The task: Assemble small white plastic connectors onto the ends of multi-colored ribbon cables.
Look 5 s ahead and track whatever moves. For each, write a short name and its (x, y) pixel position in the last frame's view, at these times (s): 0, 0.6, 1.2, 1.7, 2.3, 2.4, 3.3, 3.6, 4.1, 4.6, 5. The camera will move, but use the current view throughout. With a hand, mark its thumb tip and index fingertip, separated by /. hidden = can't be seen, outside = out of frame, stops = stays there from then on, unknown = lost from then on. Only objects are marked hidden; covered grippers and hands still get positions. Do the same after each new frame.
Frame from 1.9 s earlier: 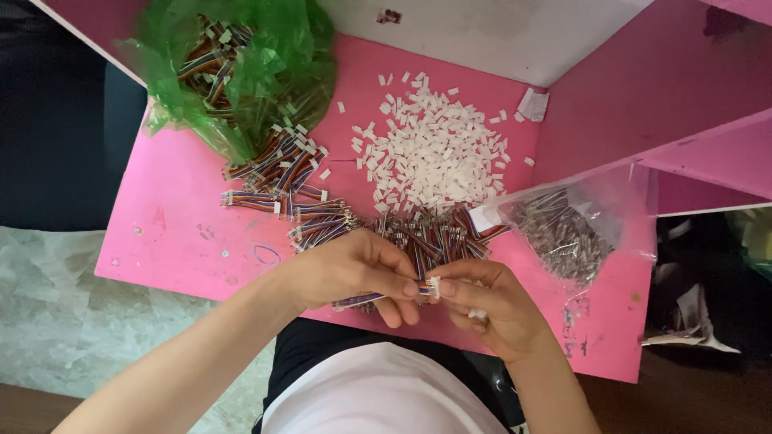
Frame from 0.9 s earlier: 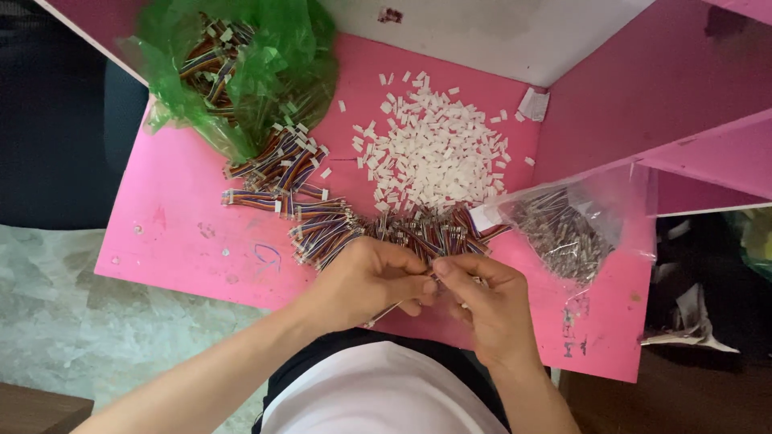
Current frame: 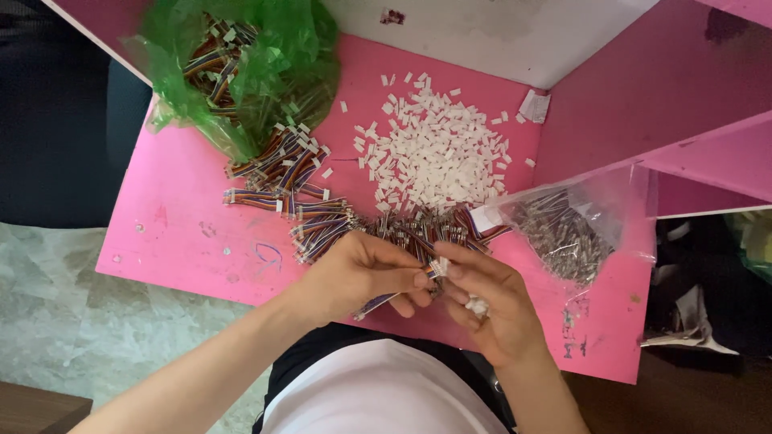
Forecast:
multi-colored ribbon cable: (392, 294) (384, 298) (381, 295) (405, 278) (403, 270) (401, 266) (291, 169) hidden hidden hidden hidden
small white plastic connector: (440, 266) (444, 285) (438, 280) (436, 278) (430, 269) (429, 268) hidden hidden hidden hidden hidden
multi-colored ribbon cable: hidden hidden hidden hidden hidden hidden hidden hidden hidden (398, 232) (374, 243)
handful of white plastic connectors: (476, 306) (483, 312) (482, 311) (481, 286) (470, 279) (469, 278) (469, 277) (477, 295) (449, 292) (412, 294) (404, 291)
left hand: (417, 278)/(429, 283) (419, 293)/(421, 306) (417, 289)/(413, 299) (418, 287)/(414, 290) (406, 276)/(408, 286) (406, 277)/(407, 280) (299, 158)/(296, 149) (263, 190)/(290, 166) (324, 216)/(320, 215) (381, 255)/(391, 241) (375, 233)/(394, 240)
right hand: (458, 272)/(442, 251) (461, 288)/(441, 271) (455, 283)/(438, 264) (448, 282)/(438, 266) (435, 277)/(432, 264) (434, 273)/(430, 263) (473, 233)/(446, 250) (465, 256)/(448, 259) (433, 253)/(415, 261) (401, 264)/(393, 268) (375, 280)/(368, 287)

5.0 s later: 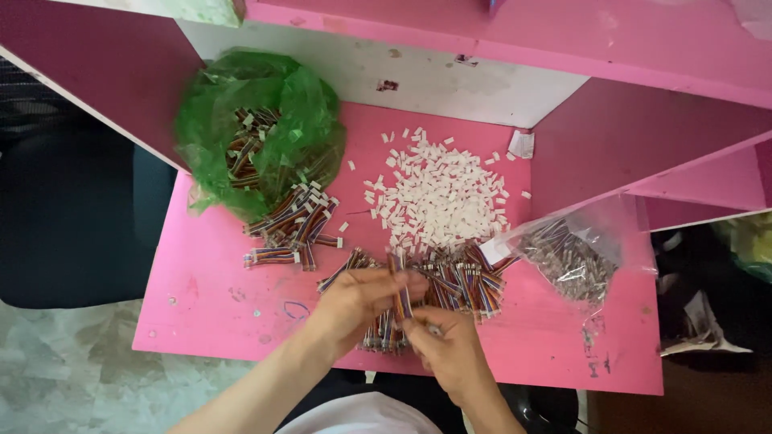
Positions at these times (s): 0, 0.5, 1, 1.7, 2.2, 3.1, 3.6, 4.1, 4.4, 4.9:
multi-colored ribbon cable: (402, 289) (389, 288) (384, 342) (378, 337) (374, 332) (364, 330) (359, 327) (365, 323) (352, 324) (373, 317)
small white plastic connector: hidden hidden hidden (418, 302) (403, 304) (406, 320) (410, 320) (408, 318) (410, 322) (405, 314)
handful of white plastic connectors: (434, 332) (438, 330) (443, 329) (436, 325) (432, 340) (448, 345) (452, 344) (450, 346) (449, 342) (446, 318)
left hand: (405, 282)/(422, 285) (386, 267)/(406, 269) (409, 319)/(423, 331) (397, 326)/(408, 337) (389, 320)/(399, 331) (382, 324)/(386, 334) (387, 325)/(389, 340) (385, 324)/(385, 335) (387, 321)/(391, 330) (389, 322)/(383, 331)
right hand: (406, 324)/(400, 331) (402, 334)/(390, 333) (416, 287)/(402, 293) (427, 291)/(418, 284) (417, 305)/(403, 300) (421, 318)/(408, 312) (427, 318)/(418, 310) (423, 318)/(413, 309) (425, 320)/(417, 309) (417, 315)/(411, 309)

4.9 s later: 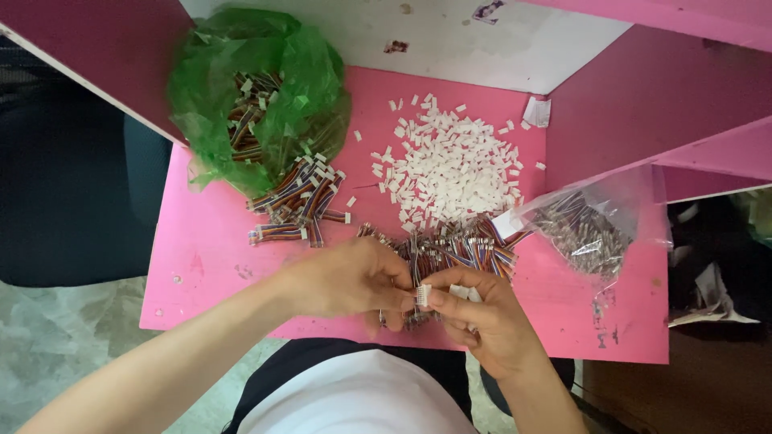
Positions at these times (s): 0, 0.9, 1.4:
multi-colored ribbon cable: (392, 298) (393, 286) (309, 197)
left hand: (412, 304)/(404, 313) (396, 296)/(387, 299) (323, 208)/(321, 197)
right hand: (437, 296)/(430, 289) (421, 295)/(420, 286) (461, 248)/(435, 266)

